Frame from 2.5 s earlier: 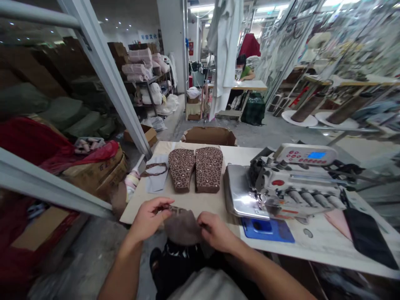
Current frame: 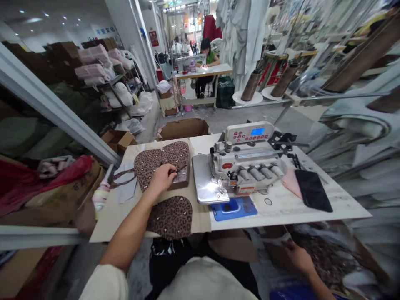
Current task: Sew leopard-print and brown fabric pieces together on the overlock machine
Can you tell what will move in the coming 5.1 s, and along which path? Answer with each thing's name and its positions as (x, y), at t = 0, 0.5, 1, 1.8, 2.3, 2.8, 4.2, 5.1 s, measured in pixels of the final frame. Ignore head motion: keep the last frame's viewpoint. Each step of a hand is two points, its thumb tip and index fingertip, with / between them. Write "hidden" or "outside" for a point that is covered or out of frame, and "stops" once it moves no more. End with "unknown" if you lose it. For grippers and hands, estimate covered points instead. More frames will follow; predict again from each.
leopard-print fabric piece with brown back: (177, 157) (178, 155) (174, 185) (152, 223) (155, 221) (153, 223) (224, 219) (224, 221)
left hand: (173, 172)/(175, 171) (169, 170)/(173, 172) (171, 209)/(187, 207) (135, 225)/(142, 218) (139, 224)/(145, 217) (143, 215)/(139, 220) (197, 195)/(193, 192) (216, 214)/(226, 202)

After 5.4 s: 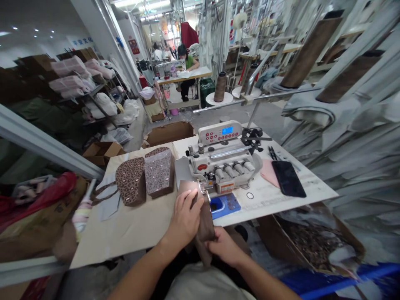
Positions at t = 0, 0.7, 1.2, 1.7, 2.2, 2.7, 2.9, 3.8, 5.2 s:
leopard-print fabric piece with brown back: (202, 217) (186, 183) (184, 186) (182, 173) (188, 209) (228, 216) (241, 243) (216, 246) hidden
translucent paper sheet: (158, 171) (158, 171) (158, 171) (158, 171) (158, 171) (158, 171) (158, 171) (158, 171) (214, 249)
left hand: (195, 210)/(204, 200) (198, 205)/(204, 201) (201, 201)/(206, 198) (187, 191)/(192, 187) (178, 215)/(178, 200) (233, 255)/(234, 224) (222, 269)/(229, 262) (202, 265)/(209, 257) (201, 267)/(210, 259)
right hand: (204, 246)/(199, 242) (198, 210)/(196, 212) (203, 207)/(204, 210) (206, 207)/(206, 208) (206, 210)/(207, 213) (232, 250)/(227, 235) (251, 251)/(247, 247) (225, 246)/(226, 243) (219, 261)/(222, 261)

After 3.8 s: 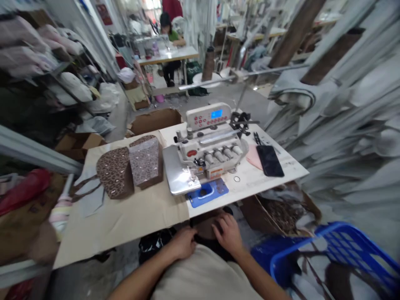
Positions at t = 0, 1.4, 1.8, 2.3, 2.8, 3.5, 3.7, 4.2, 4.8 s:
translucent paper sheet: (145, 161) (204, 229) (219, 225) (203, 227) hidden hidden hidden hidden hidden
leopard-print fabric piece with brown back: (114, 170) (114, 170) (114, 170) (114, 170) (108, 172) (110, 244) (122, 212) (140, 219) (138, 234)
leopard-print fabric piece with brown back: hidden (146, 159) (146, 159) (146, 159) (146, 159) (146, 159) (146, 159) (146, 159) (150, 185)
left hand: (194, 244)/(200, 237) (193, 247)/(201, 238) (199, 235)/(205, 220) (162, 229)/(166, 227) (114, 188)/(117, 187) (99, 247)/(106, 242) (97, 227)/(108, 219) (137, 184)/(141, 182) (145, 206)/(154, 210)
right hand: (214, 225)/(215, 222) (209, 239)/(212, 238) (223, 217)/(225, 218) (208, 229)/(205, 232) (182, 233)/(174, 234) (150, 223)/(138, 224) (154, 206)/(144, 207) (156, 232)/(163, 230) (163, 220)/(163, 195)

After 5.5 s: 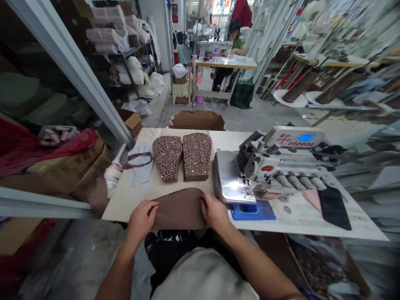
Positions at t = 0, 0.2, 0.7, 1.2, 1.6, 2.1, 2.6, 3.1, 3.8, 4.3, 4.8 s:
leopard-print fabric piece with brown back: hidden hidden hidden (206, 200) (250, 207) hidden hidden hidden hidden hidden hidden
leopard-print fabric piece with brown back: (179, 210) (180, 210) (178, 211) (209, 213) (244, 222) (236, 221) (233, 227) (239, 218) (229, 177) (223, 177) (223, 172)
left hand: (155, 206)/(159, 205) (157, 206)/(160, 205) (159, 205)/(154, 206) (184, 199)/(175, 192) (237, 213)/(220, 202) (235, 192)/(219, 185) (241, 211)/(252, 203) (244, 209)/(252, 204) (245, 201)/(247, 199) (252, 202)/(253, 200) (224, 185)/(225, 172)
right hand: (202, 201)/(201, 201) (203, 201)/(202, 201) (194, 197)/(194, 196) (236, 217)/(235, 222) (271, 230)/(264, 232) (260, 245)/(255, 244) (235, 252)/(226, 252) (244, 246)/(232, 237) (242, 207)/(236, 209) (244, 205)/(239, 207) (244, 206)/(240, 205)

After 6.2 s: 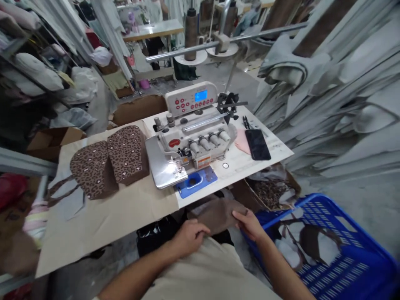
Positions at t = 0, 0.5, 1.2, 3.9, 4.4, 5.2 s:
leopard-print fabric piece with brown back: (217, 215) (216, 209) (193, 229) stops
leopard-print fabric piece with brown back: (91, 167) (91, 167) (91, 167) (91, 167) (89, 172) (122, 211)
left hand: (200, 234)/(209, 235) (199, 222)/(203, 216) (174, 264)/(182, 264) outside (84, 192)/(92, 190) (86, 235)/(100, 223)
right hand: (229, 212)/(230, 213) (227, 209)/(233, 216) (196, 215)/(196, 200) (183, 232)/(182, 227) (172, 235)/(164, 236) (136, 215)/(132, 221)

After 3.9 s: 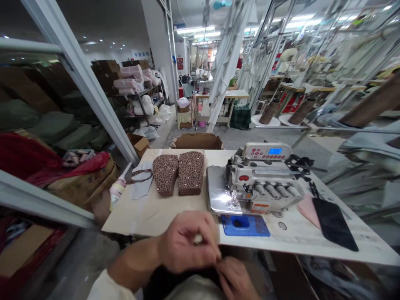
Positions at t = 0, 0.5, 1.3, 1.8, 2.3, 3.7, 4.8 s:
leopard-print fabric piece with brown back: (165, 172) (165, 170) (176, 211) (181, 220) (182, 227) hidden hidden
leopard-print fabric piece with brown back: (191, 170) (191, 170) (191, 170) (192, 169) (191, 184) (175, 225) (235, 235)
left hand: (223, 256)/(211, 256) (160, 182)/(163, 184) (146, 215)/(156, 212) (186, 184)/(189, 185) (191, 195)/(196, 201) (157, 215)/(152, 219) (213, 222)/(216, 210)
right hand: (218, 270)/(214, 266) (210, 263)/(200, 260) (188, 221)/(183, 224) (187, 241)/(192, 241) (196, 227)/(202, 206) (189, 208)/(189, 209) (266, 240)/(264, 244)

